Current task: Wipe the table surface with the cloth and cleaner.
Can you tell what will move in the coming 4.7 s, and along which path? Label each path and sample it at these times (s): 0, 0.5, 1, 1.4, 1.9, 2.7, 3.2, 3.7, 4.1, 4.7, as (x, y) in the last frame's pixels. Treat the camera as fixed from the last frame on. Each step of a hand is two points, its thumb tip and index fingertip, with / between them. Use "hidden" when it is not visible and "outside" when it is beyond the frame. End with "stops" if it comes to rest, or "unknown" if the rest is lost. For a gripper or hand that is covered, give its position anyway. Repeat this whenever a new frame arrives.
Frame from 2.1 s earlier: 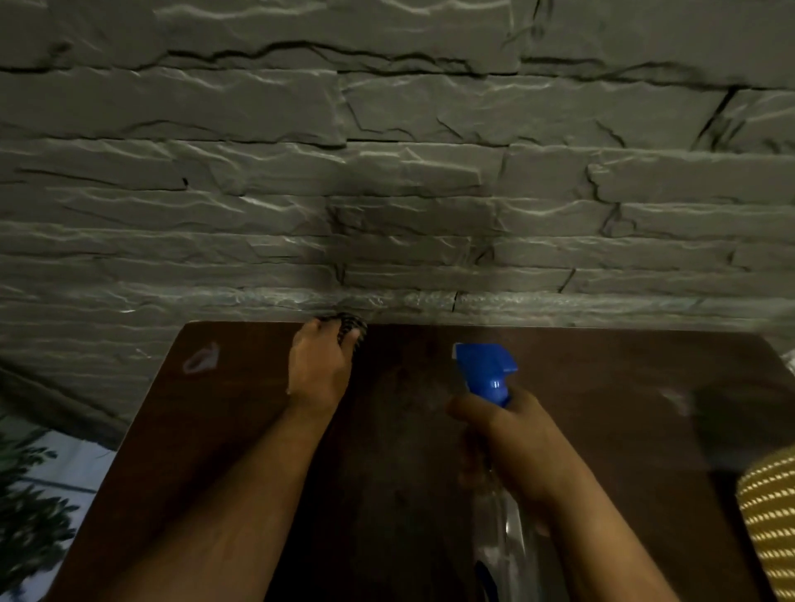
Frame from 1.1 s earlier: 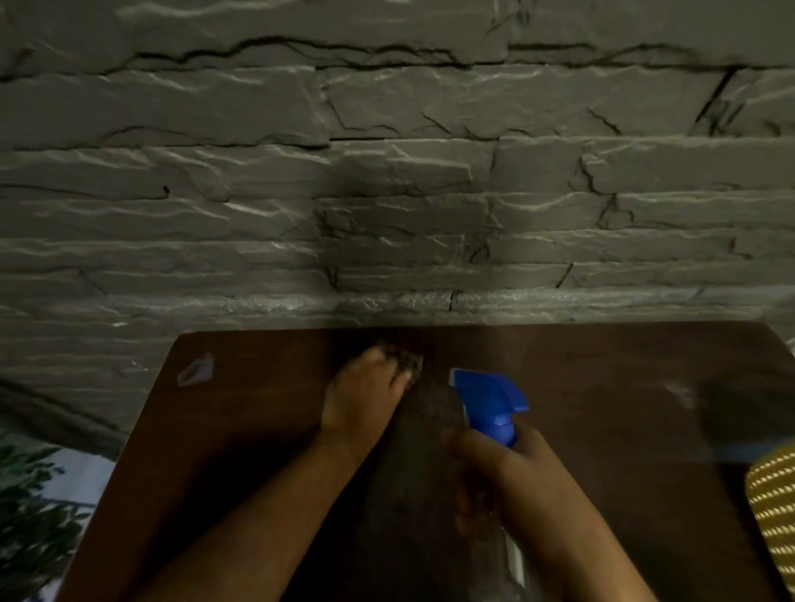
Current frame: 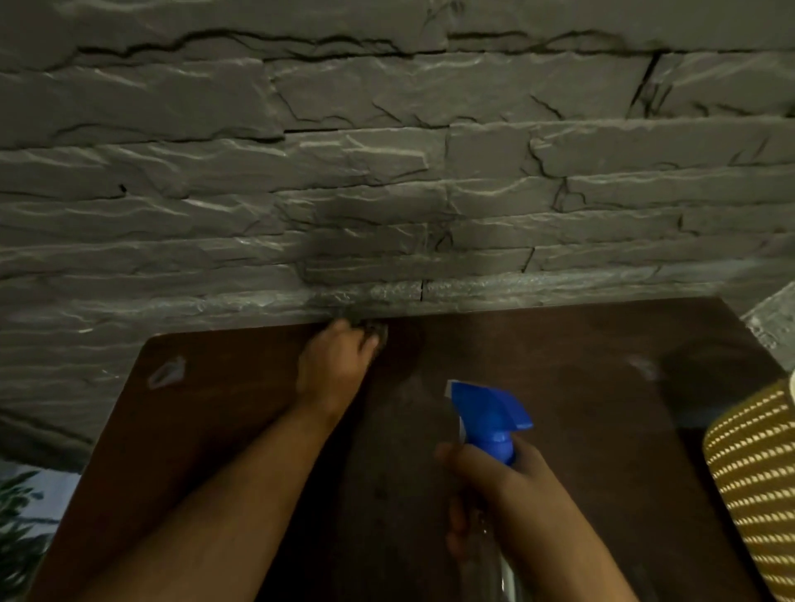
dark checkered cloth: (370, 334) (356, 348) (369, 374) (367, 455) (389, 536) (405, 426) (337, 473) (318, 531) outside outside
clear spray bottle with blue nozzle: (487, 552) (501, 597) outside outside outside outside outside outside outside hidden
left hand: (373, 333)/(363, 340) (356, 355)/(346, 349) (372, 376)/(361, 367) (359, 451)/(353, 434) (386, 556)/(385, 521) (408, 429)/(399, 408) (343, 479)/(337, 461) (317, 543)/(313, 512) outside outside
right hand: (433, 455)/(448, 454) (438, 491)/(449, 486) (441, 512)/(454, 523) (436, 564)/(449, 560) outside outside outside outside outside outside

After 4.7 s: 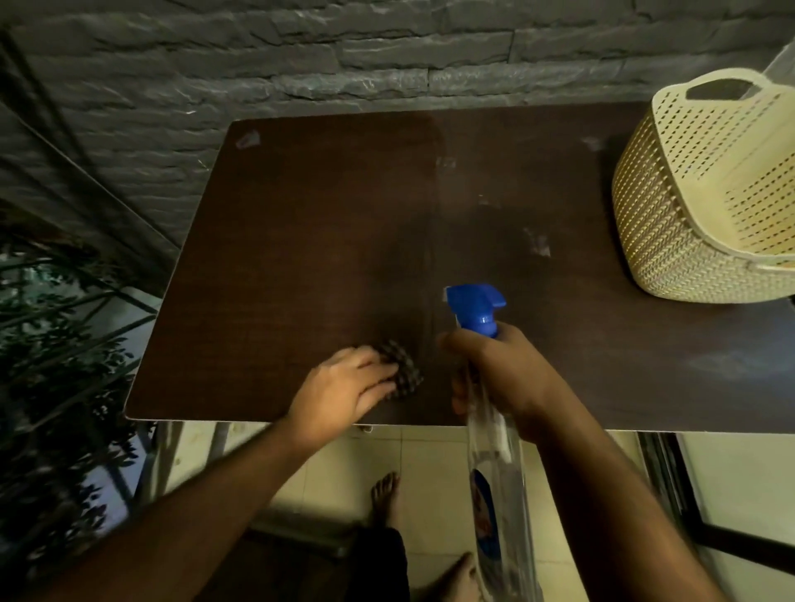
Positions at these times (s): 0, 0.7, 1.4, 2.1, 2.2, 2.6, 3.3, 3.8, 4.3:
dark checkered cloth: (397, 370) (357, 409) (422, 412) (424, 347) (436, 312) (468, 215) (503, 115) (599, 219) (744, 333)
clear spray bottle with blue nozzle: (493, 449) (495, 475) (509, 479) (542, 407) (544, 390) (592, 349) (628, 269) (703, 283) (758, 312)
left hand: (390, 381)/(392, 367) (346, 406)/(349, 385) (410, 425)/(413, 399) (427, 331)/(425, 314) (434, 307)/(431, 292) (431, 236)/(425, 218) (472, 160)/(455, 151) (535, 237)/(512, 228) (612, 318)/(578, 297)
right hand: (438, 339)/(445, 340) (441, 372)/(450, 371) (457, 371)/(465, 372) (494, 290)/(512, 292) (497, 276)/(514, 280) (576, 202)/(592, 209) (650, 161)/(683, 142) (751, 199)/(765, 176) outside

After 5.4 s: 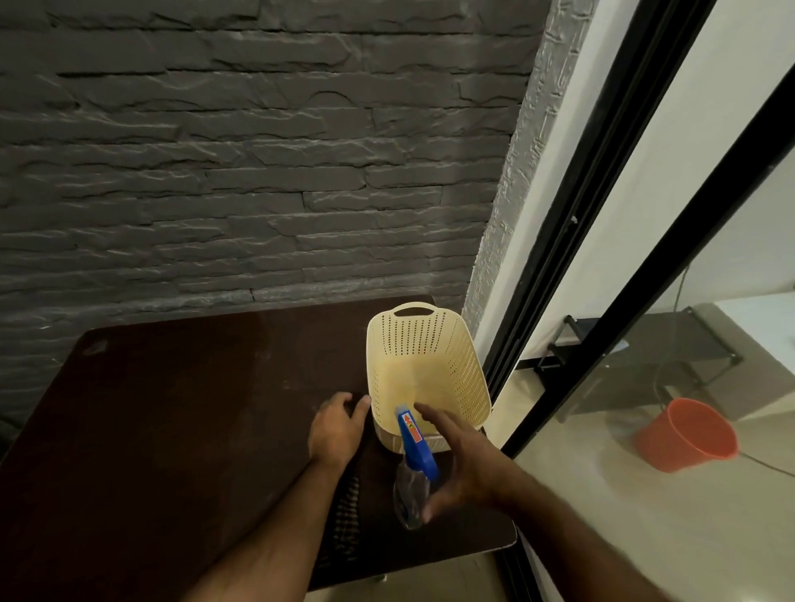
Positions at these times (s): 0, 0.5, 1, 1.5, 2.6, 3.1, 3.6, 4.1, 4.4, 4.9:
cream perforated plastic basket: (424, 376) (422, 382) (415, 367) (388, 347) (149, 349) (113, 353) (84, 362) (94, 359) (95, 358) (88, 356)
left hand: (366, 395)/(349, 395) (392, 378)/(372, 376) (341, 401)/(329, 387) (333, 349)/(321, 328) (39, 351)/(53, 324) outside/(13, 333) outside outside/(10, 342) outside/(9, 341) (2, 349)/outside
right hand: (415, 517)/(414, 401) (463, 390)/(466, 351) unknown

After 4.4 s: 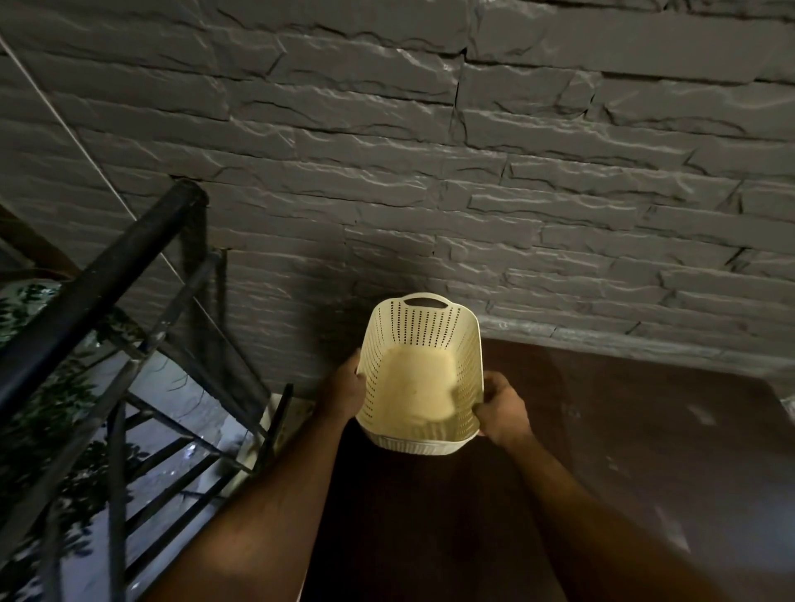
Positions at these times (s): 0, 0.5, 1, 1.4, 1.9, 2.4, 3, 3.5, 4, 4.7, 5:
dark checkered cloth: hidden hidden hidden outside outside outside (697, 571) (570, 420) (553, 397) (574, 427) (554, 419)
clear spray bottle with blue nozzle: outside outside outside outside outside outside outside (730, 514) (738, 479) (764, 550) (759, 521)
cream perforated plastic basket: (419, 375) (419, 374) (395, 369) stops
left hand: (363, 371)/(362, 344) (377, 362)/(358, 335) (560, 388)/(544, 360) outside outside outside (677, 541)/(683, 556) (567, 395)/(558, 399) (546, 376)/(541, 383) (561, 400)/(554, 407) (548, 399)/(535, 401)
right hand: (469, 409)/(474, 381) (473, 397)/(498, 367) (652, 424)/(676, 396) outside outside outside outside (691, 438)/(693, 430) (710, 406)/(710, 404) (721, 475)/(704, 463) (717, 454)/(701, 439)

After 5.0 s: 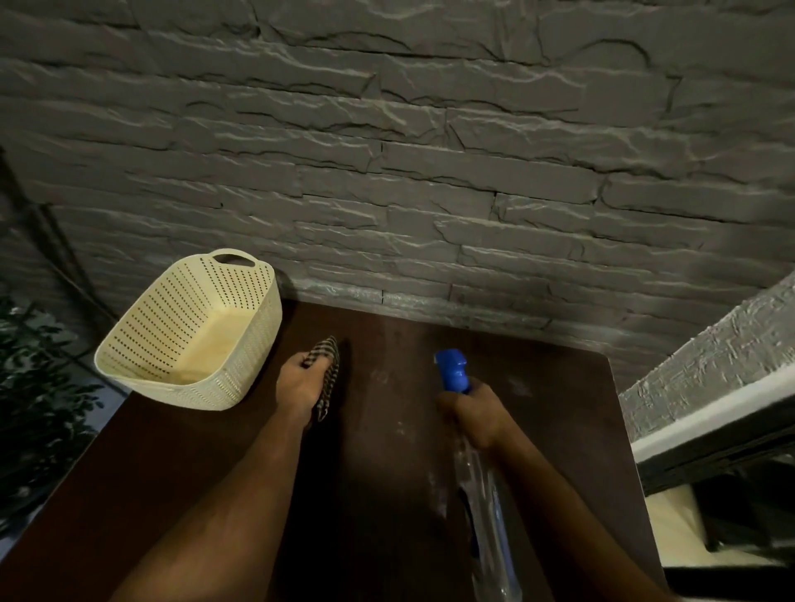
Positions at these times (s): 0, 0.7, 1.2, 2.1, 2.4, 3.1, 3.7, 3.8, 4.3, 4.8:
dark checkered cloth: (324, 375) (412, 327) (422, 337) (470, 336) (416, 326) (489, 333) (454, 401) (382, 361) (345, 373) (340, 358)
clear spray bottle with blue nozzle: (475, 478) (435, 395) (446, 400) (496, 430) (510, 436) (514, 451) (510, 481) (509, 490) (505, 522) (452, 518)
left hand: (325, 356)/(320, 359) (412, 343)/(409, 342) (422, 347)/(419, 348) (475, 355)/(470, 352) (415, 324)/(407, 331) (495, 344)/(488, 346) (437, 398)/(439, 390) (383, 364)/(380, 357) (348, 371)/(342, 363) (340, 358)/(336, 349)
right hand: (434, 404)/(437, 392) (415, 345)/(417, 344) (434, 359)/(436, 356) (476, 382)/(478, 377) (489, 387)/(492, 383) (494, 406)/(497, 404) (488, 422)/(489, 413) (484, 431)/(485, 421) (471, 455)/(469, 443) (427, 439)/(432, 431)

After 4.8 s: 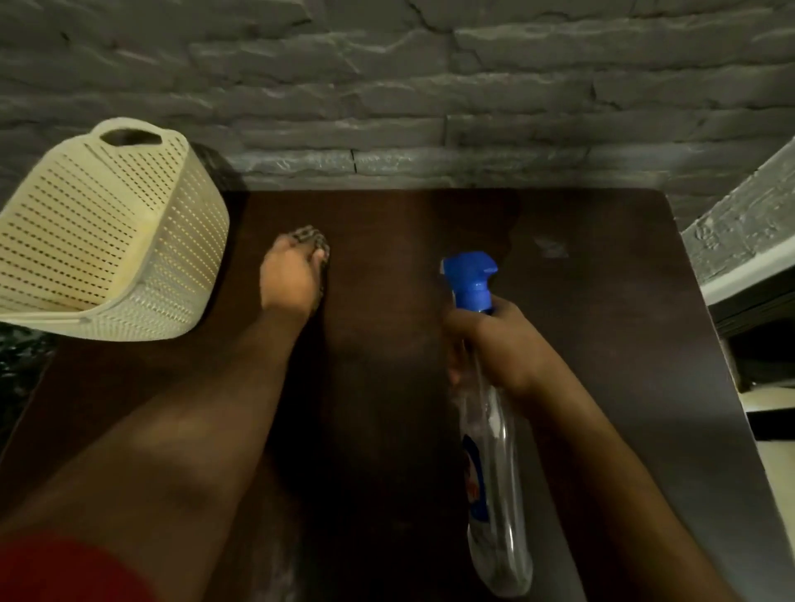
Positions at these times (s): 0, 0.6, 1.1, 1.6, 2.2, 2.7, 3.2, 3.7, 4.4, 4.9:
dark checkered cloth: (312, 251) (382, 252) (427, 270) (398, 302) (298, 321) (301, 330) (321, 392) (311, 430) (290, 442) (258, 442)
clear spray bottle with blue nozzle: (487, 422) (511, 479) (553, 506) (596, 601) outside outside outside outside outside outside
left hand: (312, 251)/(306, 242) (394, 270)/(390, 262) (446, 298)/(440, 291) (409, 314)/(401, 303) (302, 317)/(293, 304) (303, 322)/(292, 304) (325, 385)/(316, 362) (313, 428)/(300, 401) (286, 433)/(276, 408) (268, 420)/(259, 403)
right hand: (438, 327)/(444, 316) (471, 373)/(476, 363) (508, 397)/(510, 385) (536, 473)/(535, 454) (423, 552)/(431, 527) outside/(355, 585) outside outside outside outside

